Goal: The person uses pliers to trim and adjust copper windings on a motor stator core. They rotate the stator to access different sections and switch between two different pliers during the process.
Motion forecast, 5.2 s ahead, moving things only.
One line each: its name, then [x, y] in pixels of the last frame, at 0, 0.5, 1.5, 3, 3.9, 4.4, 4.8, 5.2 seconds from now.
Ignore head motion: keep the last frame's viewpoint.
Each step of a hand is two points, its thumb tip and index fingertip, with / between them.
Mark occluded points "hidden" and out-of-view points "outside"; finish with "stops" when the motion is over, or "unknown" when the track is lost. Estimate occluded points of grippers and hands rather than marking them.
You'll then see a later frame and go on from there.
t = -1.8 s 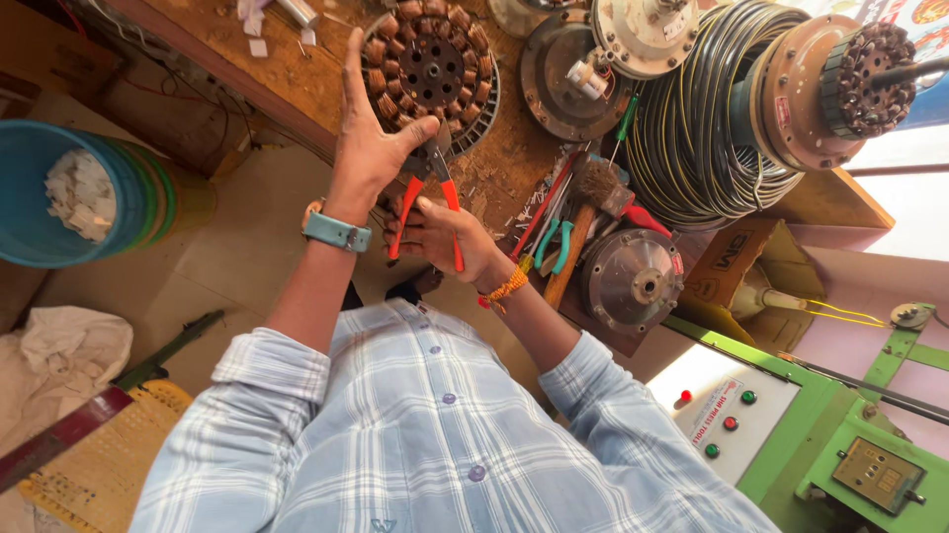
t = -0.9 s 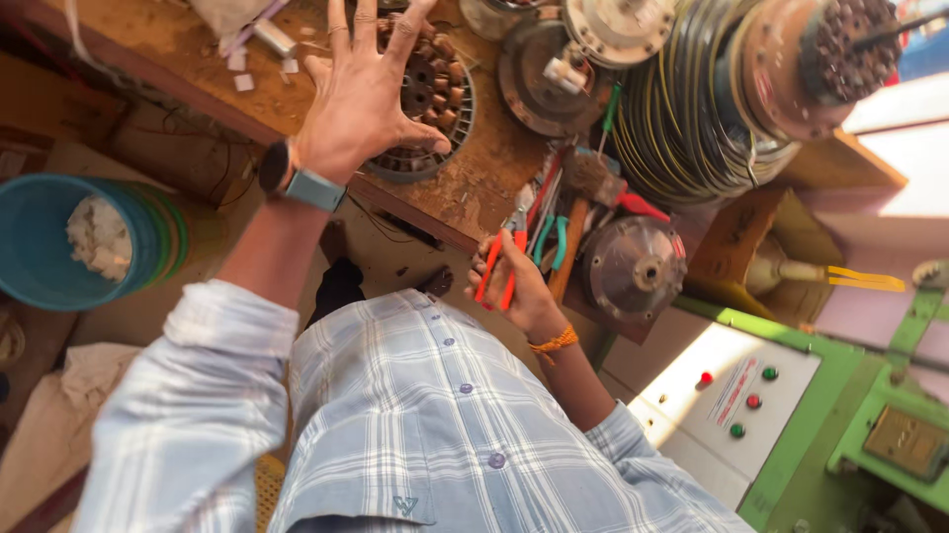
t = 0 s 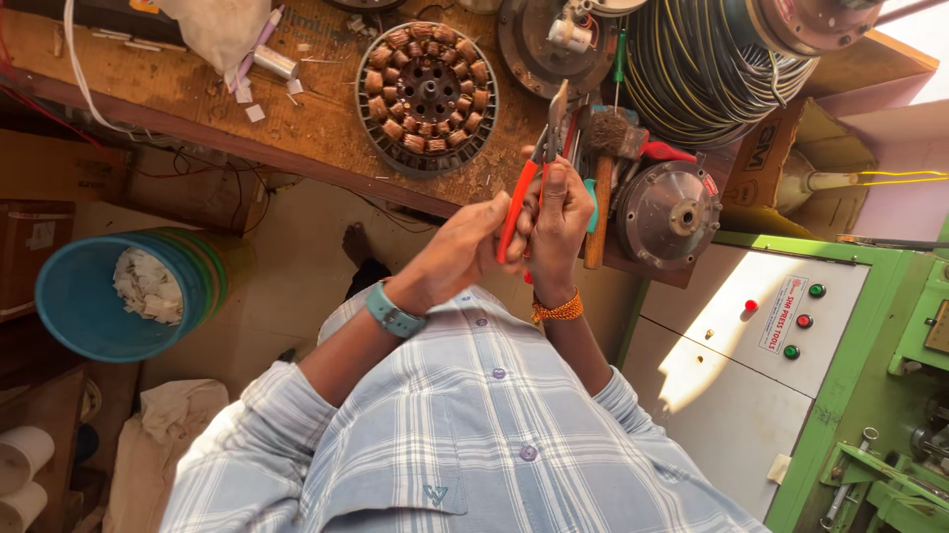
red-handled cutting pliers: [538, 166] [446, 199] [406, 205] [418, 185] [448, 185] [453, 193] [457, 190] [462, 187]
left hand: [495, 192]/[520, 230] [404, 198]/[387, 206] [432, 66]/[428, 19] [444, 63]/[443, 27] [412, 253]/[404, 265] [426, 149]/[376, 99] [446, 122]/[348, 40] [448, 122]/[344, 33]
right hand: [556, 168]/[533, 161] [475, 218]/[470, 203] [437, 221]/[425, 211] [445, 195]/[442, 187] [458, 212]/[435, 197] [459, 202]/[423, 227] [456, 212]/[437, 228] [460, 211]/[452, 225]

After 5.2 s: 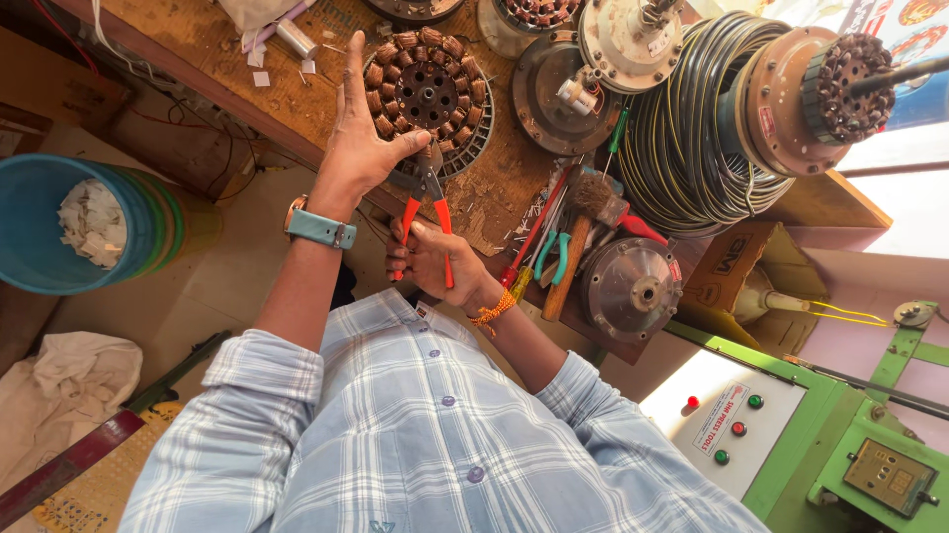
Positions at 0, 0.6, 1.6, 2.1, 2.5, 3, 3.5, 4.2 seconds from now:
copper-wound motor stator: [427, 92] [425, 97] [397, 95] [397, 95] [397, 95] [388, 100] stops
red-handled cutting pliers: [427, 204] [530, 246] [537, 203] [469, 210] [384, 219] [375, 213] stops
left hand: [431, 140]/[351, 27] [457, 164]/[455, 26] [476, 242]/[483, 210] [434, 210]/[418, 247] [331, 120]/[323, 114] [380, 134]/[404, 95] [363, 140]/[413, 75] [361, 151]/[431, 83]
right hand: [418, 227]/[407, 239] [509, 250]/[504, 260] [548, 227]/[532, 207] [478, 226]/[492, 210] [410, 248]/[406, 233] [404, 246]/[394, 218] stops

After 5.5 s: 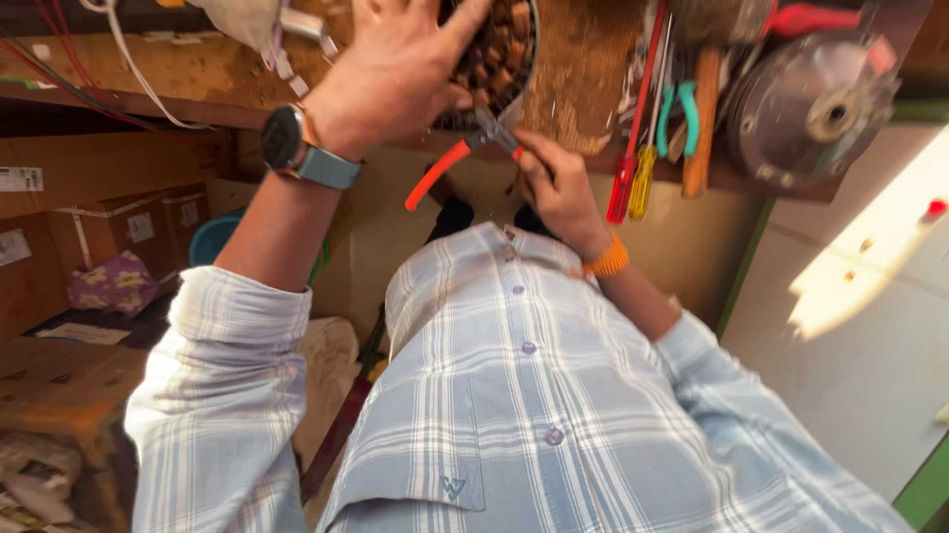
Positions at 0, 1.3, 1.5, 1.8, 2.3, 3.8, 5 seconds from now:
copper-wound motor stator: hidden outside outside outside outside [457, 13] [461, 22]
red-handled cutting pliers: [483, 142] [526, 112] [510, 119] [507, 120] [527, 118] [523, 124] [492, 132]
right hand: [521, 154]/[510, 136] [531, 128]/[488, 164] [522, 126]/[473, 161] [508, 138]/[468, 159] [511, 142]/[528, 154] [562, 142]/[557, 113] [530, 139]/[516, 111]

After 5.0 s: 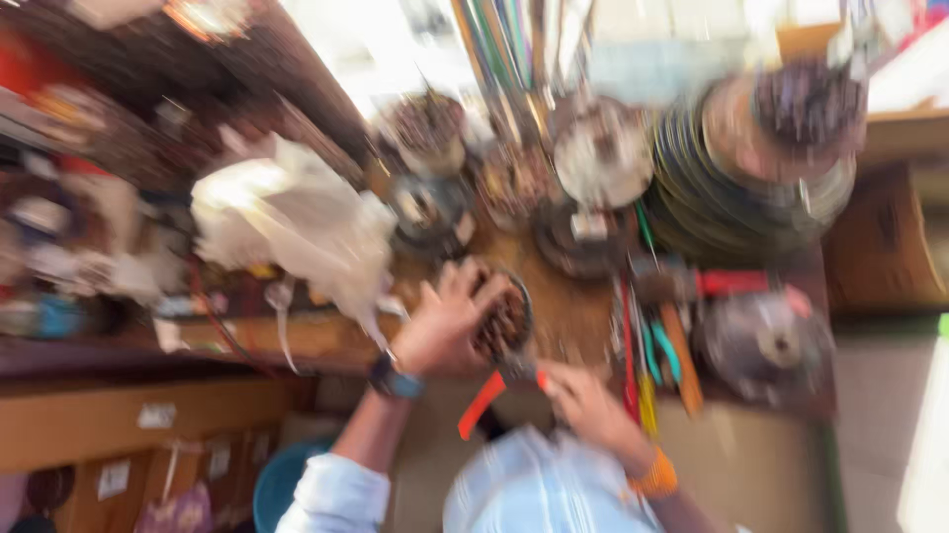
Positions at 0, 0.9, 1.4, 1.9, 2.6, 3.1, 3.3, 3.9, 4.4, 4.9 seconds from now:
copper-wound motor stator: [485, 312] [486, 313] [482, 306] [482, 301] stops
red-handled cutting pliers: [515, 378] [511, 376] [513, 365] [519, 364] [538, 359] [530, 363] [535, 360] [569, 349] [647, 363] [625, 371]
left hand: [486, 359]/[505, 278] [472, 368]/[515, 287] [478, 358]/[521, 288] [491, 416]/[479, 414] [535, 407]/[530, 415] [501, 310]/[429, 301] [505, 310]/[429, 309] [508, 310]/[427, 309] [529, 313]/[481, 245] [510, 337]/[487, 248]
right hand: [543, 382]/[532, 362] [541, 388]/[533, 371] [542, 381]/[539, 357] [547, 385]/[540, 357] [545, 353]/[523, 386] [534, 363]/[511, 389] [538, 373]/[522, 395] [561, 373]/[574, 374] [641, 369]/[620, 388] [617, 382]/[599, 385]

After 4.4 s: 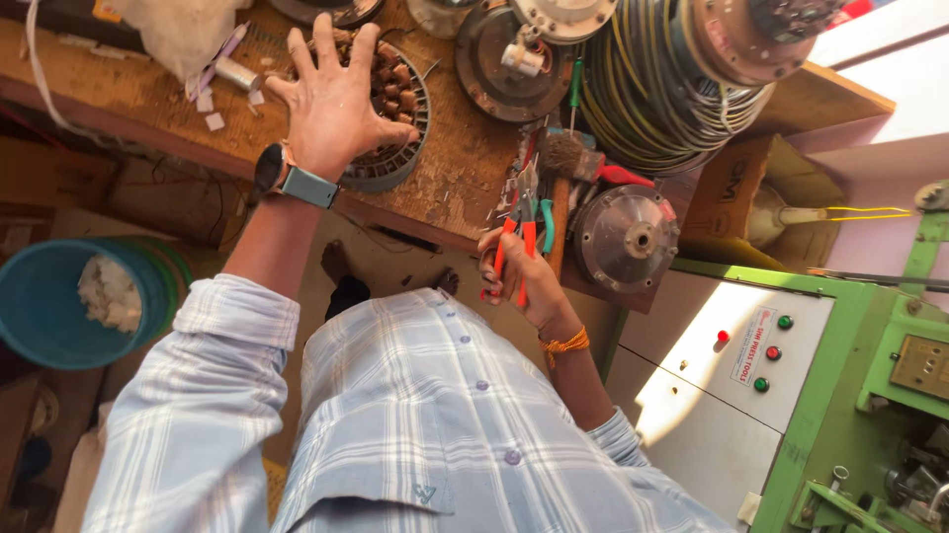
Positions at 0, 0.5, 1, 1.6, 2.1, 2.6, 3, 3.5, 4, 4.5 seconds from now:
copper-wound motor stator: [365, 92] [358, 98] [341, 104] [341, 104] [341, 104] [342, 108] [345, 109] [349, 105] stops
red-handled cutting pliers: [519, 227] [493, 231] [469, 200] [397, 207] [379, 205] [377, 208] [378, 203] [377, 209] [392, 201] [385, 201]
left hand: [410, 139]/[371, 21] [379, 161]/[379, 30] [434, 234]/[452, 237] [365, 214]/[359, 219] [315, 76]/[308, 75] [329, 45]/[319, 42] [363, 85]/[347, 26] [374, 101]/[364, 49] [377, 104]/[374, 57] [382, 103]/[379, 53]
right hand: [512, 230]/[484, 246] [483, 238]/[462, 240] [487, 207]/[473, 201] [427, 227]/[424, 205] [406, 225]/[396, 205] [403, 229]/[393, 209] [414, 221]/[398, 205] [400, 223]/[396, 211] [421, 211]/[415, 194] [417, 207]/[404, 201]

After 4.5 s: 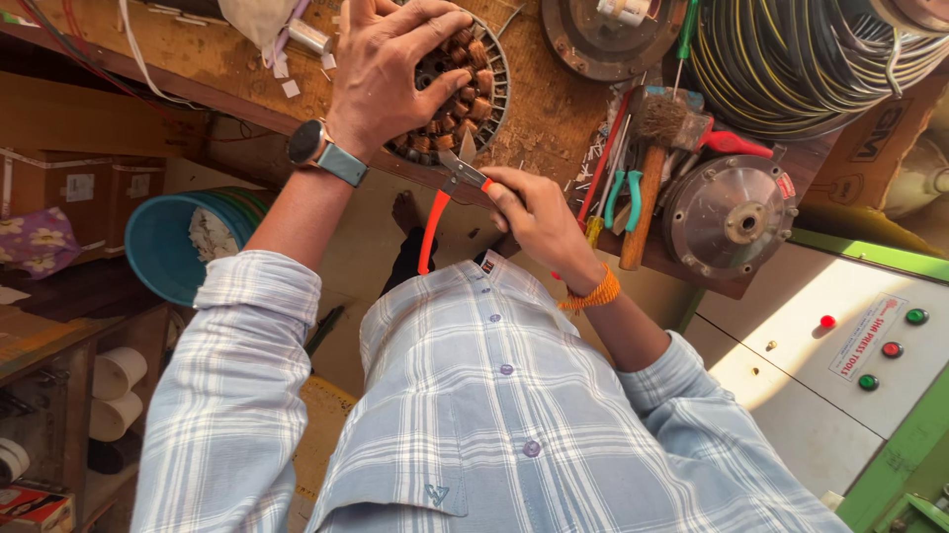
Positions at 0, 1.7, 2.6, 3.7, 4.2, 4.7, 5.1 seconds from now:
copper-wound motor stator: [433, 83] [446, 76] [450, 52] [458, 75] [453, 74] [448, 72] [413, 74]
red-handled cutting pliers: [460, 182] [479, 169] [506, 148] [494, 182] [514, 176] [602, 152] [537, 145]
left hand: [460, 76]/[459, 20] [478, 117]/outside [506, 243]/[501, 254] outside unknown
right hand: [493, 190]/[479, 181] [514, 189]/[500, 175] [538, 163]/[530, 142] [493, 211]/[490, 229] [509, 209]/[531, 225] [569, 176]/[588, 138] [512, 154]/[549, 108]

